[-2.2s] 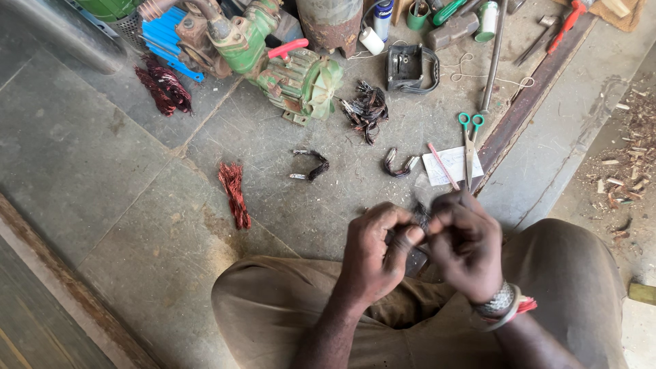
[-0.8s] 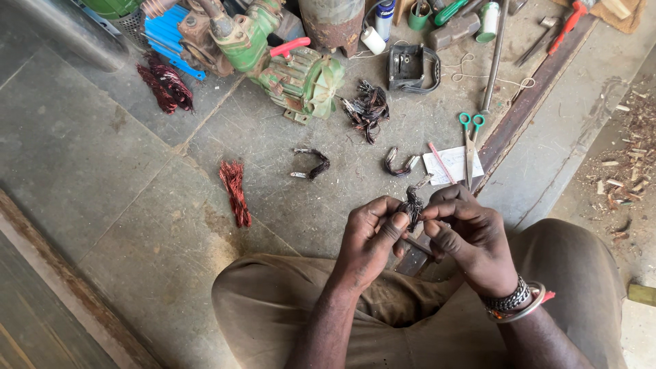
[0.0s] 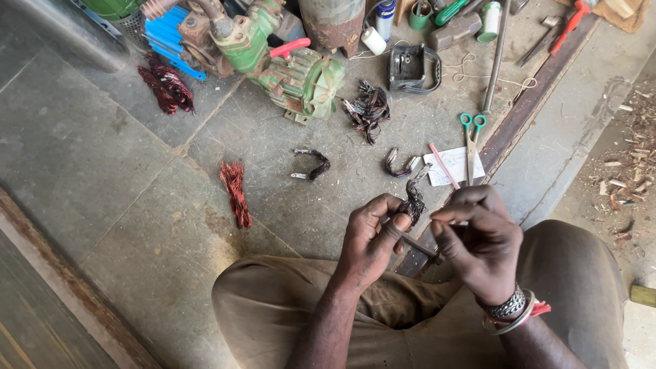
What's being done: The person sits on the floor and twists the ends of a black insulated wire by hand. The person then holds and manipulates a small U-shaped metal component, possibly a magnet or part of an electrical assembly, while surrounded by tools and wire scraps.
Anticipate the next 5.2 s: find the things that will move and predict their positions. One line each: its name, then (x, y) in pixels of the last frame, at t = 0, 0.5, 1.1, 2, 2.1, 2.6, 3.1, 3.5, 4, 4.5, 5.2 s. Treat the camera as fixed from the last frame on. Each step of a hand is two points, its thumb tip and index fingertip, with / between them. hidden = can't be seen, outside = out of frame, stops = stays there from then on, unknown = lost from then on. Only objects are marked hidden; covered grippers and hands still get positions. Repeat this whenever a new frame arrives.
dark wire coil bundle: (413, 204) (424, 204) (414, 199) (414, 198) (414, 198) (413, 200) (414, 205) (413, 210) (414, 211) (412, 214) (411, 227)
left hand: (407, 215)/(409, 219) (415, 220)/(415, 226) (412, 216)/(411, 219) (412, 215)/(411, 216) (413, 214)/(411, 219) (413, 216)/(409, 220) (410, 217)/(411, 223) (409, 219)/(410, 227) (412, 219)/(412, 229) (418, 227)/(407, 233) (407, 221)/(410, 230)
right hand: (436, 226)/(436, 217) (439, 218)/(445, 210) (425, 227)/(428, 217) (423, 225)/(427, 215) (423, 225)/(428, 214) (425, 224)/(425, 216) (426, 227)/(424, 223) (430, 231)/(422, 225) (431, 234)/(424, 227) (440, 242)/(428, 230) (429, 236)/(423, 234)

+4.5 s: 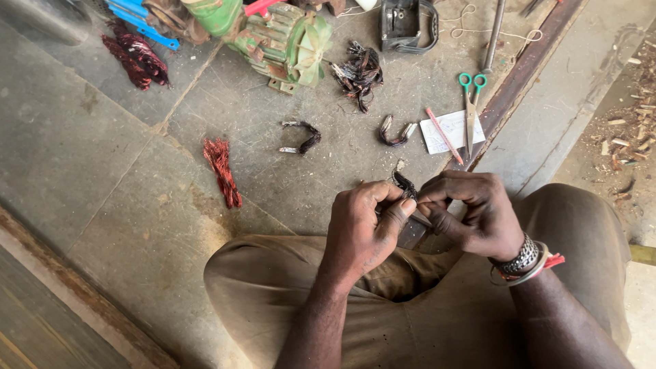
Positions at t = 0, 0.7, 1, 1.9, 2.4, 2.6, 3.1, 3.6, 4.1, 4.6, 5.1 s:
dark wire coil bundle: (406, 188) (405, 201) (403, 198) (406, 173) (414, 180) (417, 180) (403, 179) (411, 183) (406, 174) (403, 177) (391, 173)
left hand: (412, 200)/(401, 208) (400, 195)/(404, 204) (397, 194)/(401, 201) (406, 192)/(403, 192) (415, 197)/(410, 197) (412, 195)/(411, 198) (396, 185)/(399, 188) (407, 196)/(406, 200) (404, 193)/(401, 191) (403, 196)/(399, 196) (390, 187)/(393, 188)
right hand: (436, 215)/(423, 203) (424, 209)/(418, 208) (425, 205)/(415, 202) (438, 193)/(434, 181) (431, 194)/(432, 192) (439, 188)/(445, 184) (420, 199)/(417, 188) (432, 188)/(437, 183) (421, 196)/(417, 188) (419, 198)/(417, 193) (428, 200)/(420, 192)

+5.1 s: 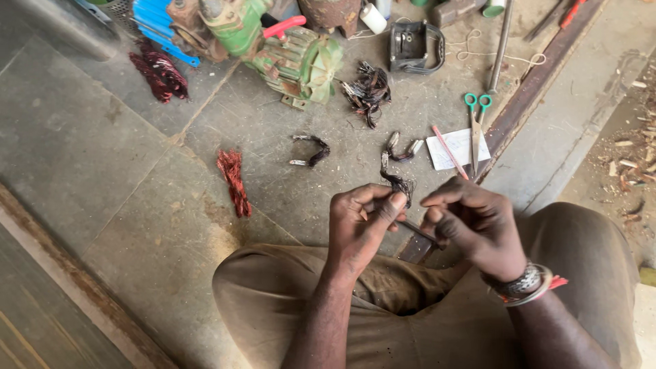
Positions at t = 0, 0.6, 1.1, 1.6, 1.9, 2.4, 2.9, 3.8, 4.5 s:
dark wire coil bundle: (400, 186) (401, 191) (412, 199) (413, 204) (415, 202) (413, 197) (414, 197) (424, 202) (417, 192)
left hand: (398, 199)/(401, 200) (408, 201)/(407, 207) (409, 208)/(411, 215) (408, 216)/(407, 224) (406, 216)/(410, 219) (418, 220)/(412, 216) (422, 219)/(415, 214) (423, 223)/(422, 222) (415, 207)/(414, 211)
right hand: (436, 213)/(428, 205) (425, 211)/(425, 203) (427, 211)/(426, 204) (434, 219)/(428, 215) (434, 219)/(429, 212) (436, 221)/(431, 210) (437, 220)/(433, 215) (444, 204)/(448, 201) (433, 218)/(426, 207)

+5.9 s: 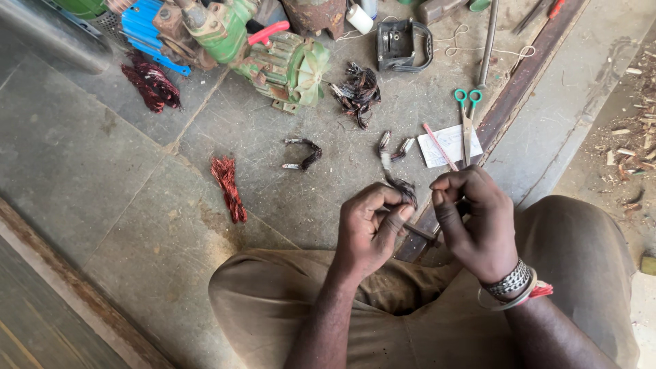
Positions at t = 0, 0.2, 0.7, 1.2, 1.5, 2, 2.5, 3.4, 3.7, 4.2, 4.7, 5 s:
left hand: (408, 205)/(406, 207) (407, 205)/(405, 204) (412, 209)/(405, 206) (415, 212)/(412, 213) (417, 215)/(411, 215) (414, 214)/(407, 214) (413, 215)/(409, 212) (409, 210)/(403, 211) (406, 212)/(403, 213) (403, 204)/(402, 210) (409, 207)/(402, 209) (409, 208)/(405, 210)
right hand: (437, 193)/(440, 190) (421, 209)/(419, 201) (426, 211)/(424, 204) (430, 215)/(424, 209) (432, 216)/(426, 210) (430, 215)/(422, 211) (427, 216)/(421, 211) (424, 215)/(418, 209) (425, 217)/(422, 215) (423, 213)/(416, 206) (424, 215)/(419, 207) (421, 215)/(418, 213)

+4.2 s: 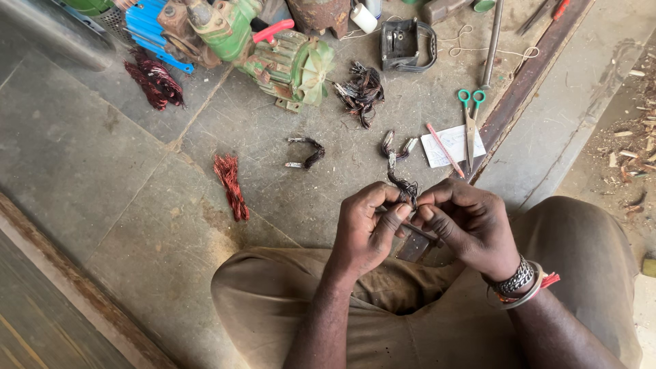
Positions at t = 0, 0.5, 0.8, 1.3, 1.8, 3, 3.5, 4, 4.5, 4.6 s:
dark wire coil bundle: (406, 190) (409, 191) (410, 193) (413, 195) (414, 200) (416, 198) (418, 197) (417, 194) (424, 201) (427, 200)
left hand: (407, 203)/(406, 209) (413, 206)/(406, 209) (414, 207)/(409, 210) (412, 212)/(414, 219) (420, 220)/(415, 218) (412, 210)/(419, 210) (413, 213)/(420, 213) (416, 210)/(418, 212) (426, 220)/(425, 223) (426, 222)/(427, 224)
right hand: (427, 213)/(420, 205) (428, 214)/(423, 207) (425, 215)/(422, 212) (426, 212)/(424, 209) (438, 209)/(429, 207) (435, 229)/(427, 213) (438, 219)/(436, 207) (430, 219)/(436, 205) (443, 204)/(452, 208) (449, 202)/(452, 204)

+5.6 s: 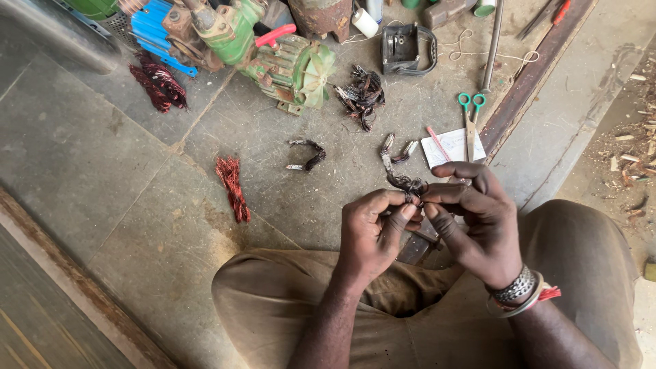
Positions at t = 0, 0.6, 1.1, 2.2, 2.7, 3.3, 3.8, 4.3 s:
dark wire coil bundle: (409, 187) (421, 198) (408, 185) (406, 189) (410, 191) (412, 200) stops
left hand: (407, 205)/(411, 204) (415, 210)/(419, 217) (413, 204)/(413, 206) (401, 205)/(408, 198) (415, 211)/(415, 199) (412, 219)/(411, 210) stops
right hand: (429, 209)/(428, 198) (445, 199)/(448, 191) (423, 206)/(425, 191) (428, 212)/(425, 199) (425, 215)/(425, 209) (436, 218)/(428, 216) (440, 217)/(428, 215) (435, 223)/(426, 223)

